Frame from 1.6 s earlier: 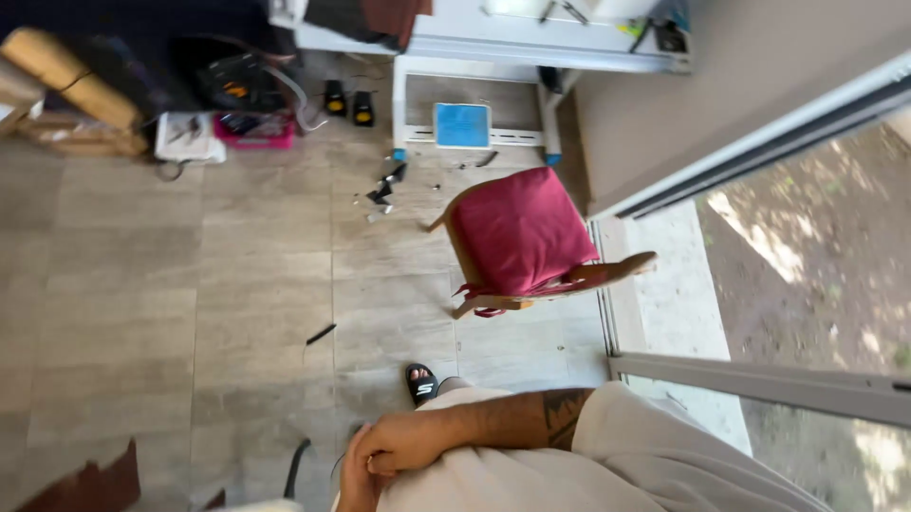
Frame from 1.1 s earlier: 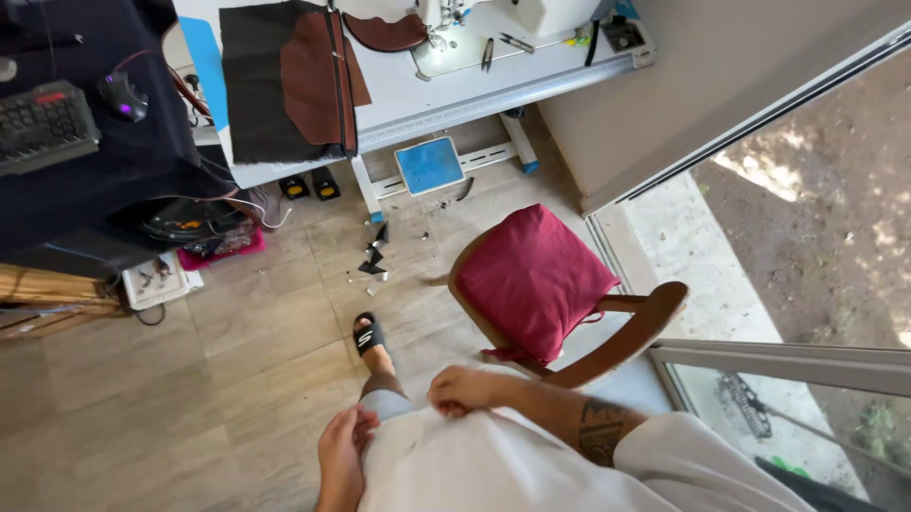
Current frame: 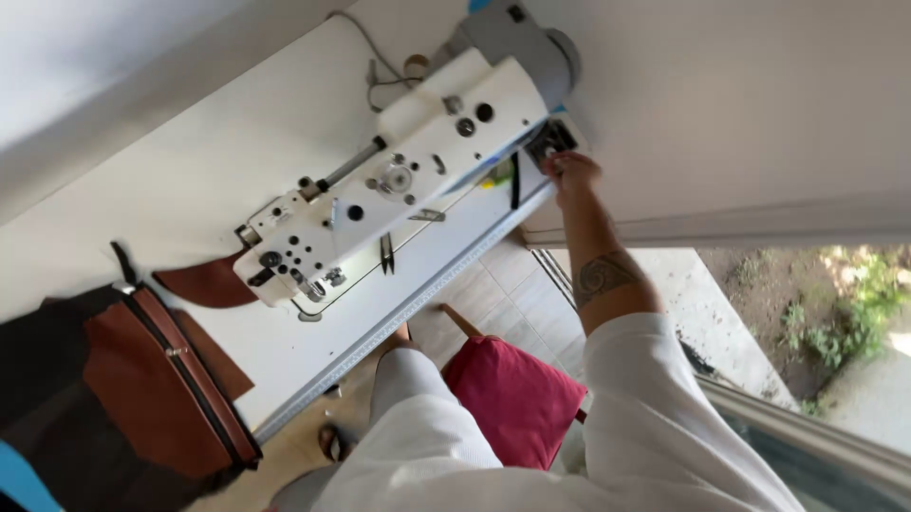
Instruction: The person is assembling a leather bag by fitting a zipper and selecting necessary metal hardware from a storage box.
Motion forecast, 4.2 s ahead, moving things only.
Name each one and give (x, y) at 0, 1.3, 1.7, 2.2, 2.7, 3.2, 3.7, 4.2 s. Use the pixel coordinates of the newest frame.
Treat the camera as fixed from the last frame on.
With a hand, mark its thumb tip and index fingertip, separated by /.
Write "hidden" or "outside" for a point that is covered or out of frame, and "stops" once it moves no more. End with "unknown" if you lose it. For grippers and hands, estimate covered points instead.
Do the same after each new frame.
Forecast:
brown leather zippered bag panel with black lining: (135, 395) (141, 374) (157, 381) (156, 373) (120, 380) (137, 384) (144, 380) (145, 381)
small metal zipper slider: hidden hidden hidden (176, 317) (166, 291) (172, 300) (165, 316) (167, 316)
left hand: (290, 488)/(289, 481) (163, 288)/(143, 268) (126, 279)/(133, 285) (151, 295)/(157, 294) (136, 315)/(147, 305) (157, 317)/(169, 309) (164, 316)/(172, 308) (167, 317)/(174, 310)
right hand: (563, 152)/(556, 147) (544, 197)/(536, 187) (375, 333)/(374, 332) (181, 315)/(172, 308) (165, 281)/(158, 274) (179, 294)/(169, 287) (168, 308)/(158, 303) (175, 311)/(165, 308)

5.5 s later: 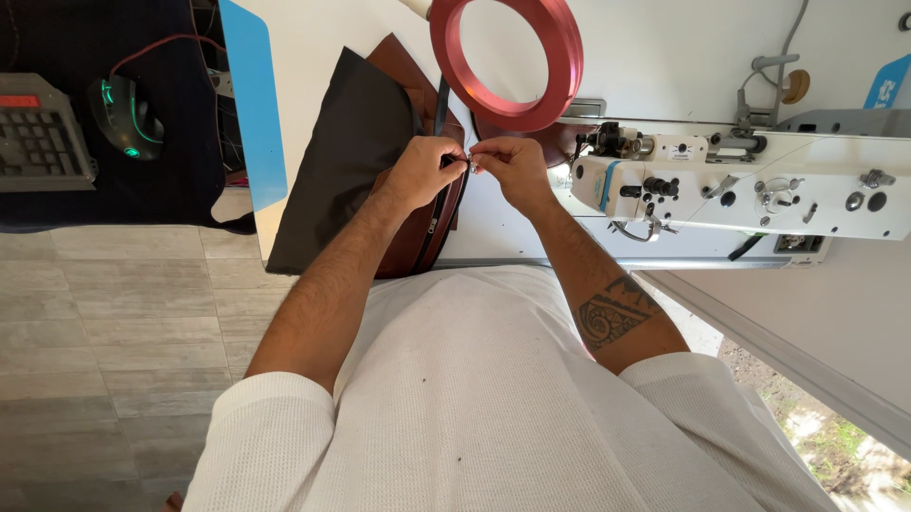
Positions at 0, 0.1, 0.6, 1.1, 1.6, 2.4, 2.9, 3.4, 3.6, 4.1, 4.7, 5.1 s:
brown leather zippered bag panel with black lining: (367, 174) (367, 174) (367, 174) (369, 173) (367, 174) (351, 198) (358, 195) (337, 199) (329, 203) (341, 212) (348, 214) (353, 215)
crescent-shaped brown leather piece: (549, 142) (549, 142) (549, 142) (549, 142) (549, 142) (537, 149) (545, 158) (477, 211) (457, 222) (462, 221) (468, 223) (468, 226)
small metal zipper slider: (471, 161) (471, 163) (471, 163) (472, 165) (470, 167) (447, 176) (449, 178) (428, 176) (424, 189) (436, 205) (443, 213) (447, 210)
left hand: (465, 166)/(469, 161) (465, 165)/(468, 161) (463, 165)/(466, 160) (464, 170)/(467, 161) (463, 169)/(467, 160) (440, 177)/(442, 167) (442, 178)/(444, 170) (419, 173)/(420, 169) (417, 188)/(419, 183) (431, 200)/(435, 197) (441, 202)/(445, 202) (441, 202)/(447, 200)
right hand: (477, 162)/(469, 153) (476, 161)/(469, 153) (475, 164)/(466, 159) (477, 166)/(470, 161) (475, 168)/(468, 161) (470, 118)/(482, 100) (473, 162)/(478, 132) (453, 174)/(443, 160) (441, 198)/(434, 184) (449, 208)/(441, 187) (456, 214)/(443, 194) (453, 210)/(442, 200)

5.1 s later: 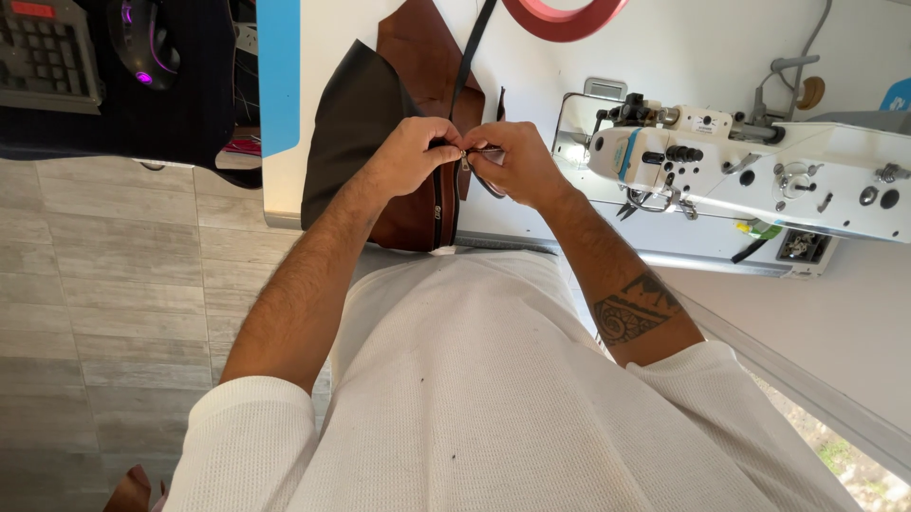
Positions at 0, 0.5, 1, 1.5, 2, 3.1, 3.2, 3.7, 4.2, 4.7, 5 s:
left hand: (459, 151)/(464, 150) (461, 160)/(467, 146) (465, 166)/(455, 150) (462, 163)/(453, 145) (456, 157)/(453, 151) (457, 163)/(438, 154) (458, 163)/(440, 154) (460, 167)/(445, 157) (458, 168)/(442, 158) (454, 171)/(443, 153) (453, 171)/(439, 151)
right hand: (470, 159)/(461, 146) (470, 159)/(462, 148) (472, 158)/(464, 162) (472, 156)/(460, 150) (472, 160)/(474, 136) (470, 162)/(467, 136) (471, 161)/(467, 138) (467, 166)/(468, 134) (467, 163)/(459, 167) (465, 161)/(453, 158) (464, 164)/(456, 165)

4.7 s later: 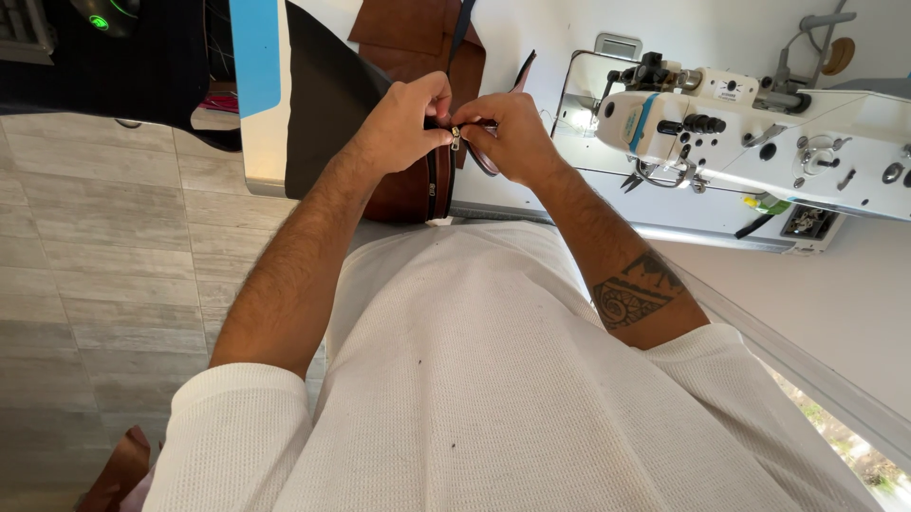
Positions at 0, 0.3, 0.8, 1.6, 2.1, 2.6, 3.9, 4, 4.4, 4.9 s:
brown leather zippered bag panel with black lining: (356, 122) (356, 122) (352, 125) (348, 127) (379, 147) (392, 161) (431, 135) (377, 147) (409, 108) (404, 171)
crescent-shaped brown leather piece: (487, 151) (488, 149) (482, 156) (477, 146) (524, 121) (522, 110) (389, 120) (386, 167) (391, 194) (392, 239)
left hand: (451, 138)/(439, 118) (450, 137)/(435, 115) (450, 132)/(435, 117) (444, 128)/(437, 115) (442, 122)/(471, 119) (435, 132)/(455, 141) (275, 187)/(259, 105) (288, 232)/(290, 133) (407, 182)/(397, 128) (435, 245)/(434, 186)
right hand: (463, 126)/(450, 122) (462, 130)/(454, 131) (467, 132)/(453, 116) (464, 129)/(453, 99) (449, 136)/(451, 161) (451, 147)/(452, 167) (470, 123)/(473, 132) (458, 133)/(461, 135) (428, 169)/(431, 164) (424, 148)/(441, 150)

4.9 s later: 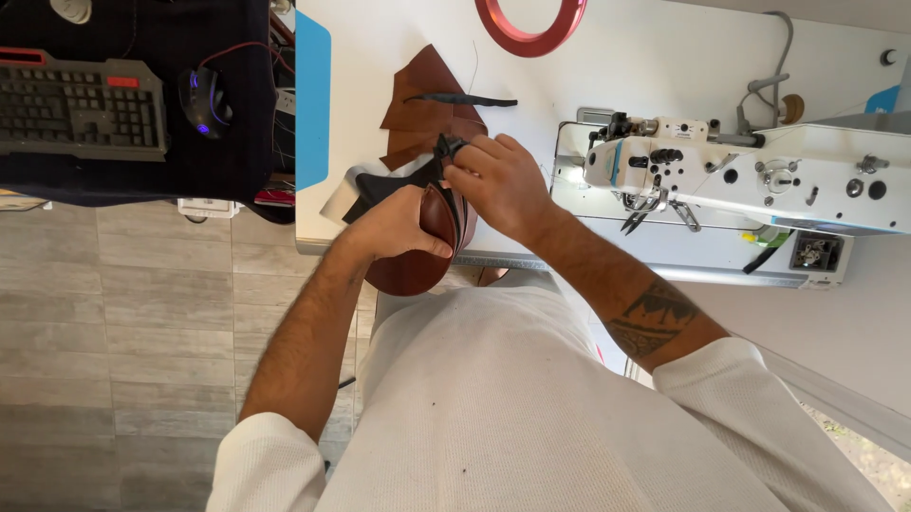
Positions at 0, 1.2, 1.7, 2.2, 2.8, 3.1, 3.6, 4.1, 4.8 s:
brown leather zippered bag panel with black lining: (427, 199) (501, 255) (519, 240) (483, 246) (461, 249) (456, 252) (449, 232) stops
crescent-shaped brown leather piece: (419, 259) (435, 276) (460, 246) (454, 213) (462, 233) (462, 247) (453, 187) stops
left hand: (454, 260)/(452, 216) (462, 287)/(494, 248) (415, 262)/(425, 238) (375, 222)/(380, 168) (398, 206)/(394, 175) (393, 218)/(394, 196) (400, 172)/(399, 147) (359, 192)/(363, 168) (370, 224)/(361, 207)
right hand: (442, 176)/(455, 178) (494, 201)/(482, 181) (530, 194)/(529, 191) (546, 178)/(546, 185) (542, 210)/(540, 206) (546, 220)/(541, 211) (535, 191)/(532, 187) (548, 226)/(545, 204) (545, 285)/(542, 283)

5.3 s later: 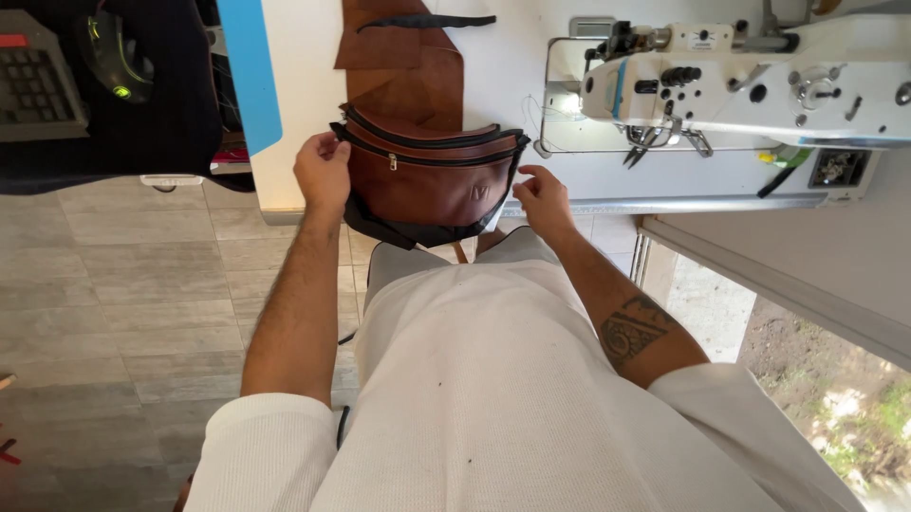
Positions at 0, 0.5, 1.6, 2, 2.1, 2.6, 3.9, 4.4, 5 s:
brown leather zippered bag panel with black lining: (427, 185) (440, 187) (448, 199) (448, 209) (448, 208) (447, 207) (433, 205) (423, 170) (432, 167)
crescent-shaped brown leather piece: (423, 131) (421, 130) (433, 157) (435, 166) (434, 165) (431, 167) (411, 147) (231, 20) (344, 101)
left hand: (346, 143)/(334, 135) (470, 141)/(458, 125) (492, 144)/(495, 128) (489, 152)/(490, 142) (491, 154)/(491, 145) (489, 155)/(489, 145) (444, 112)/(445, 99) outside (267, 69)/(260, 75)
right hand: (518, 187)/(520, 172) (521, 179)/(520, 169) (506, 152)/(510, 147) (501, 162)/(511, 160) (499, 161)/(510, 159) (496, 163)/(505, 159) (498, 142)/(507, 145) (534, 136)/(545, 142) (547, 215)/(543, 221)

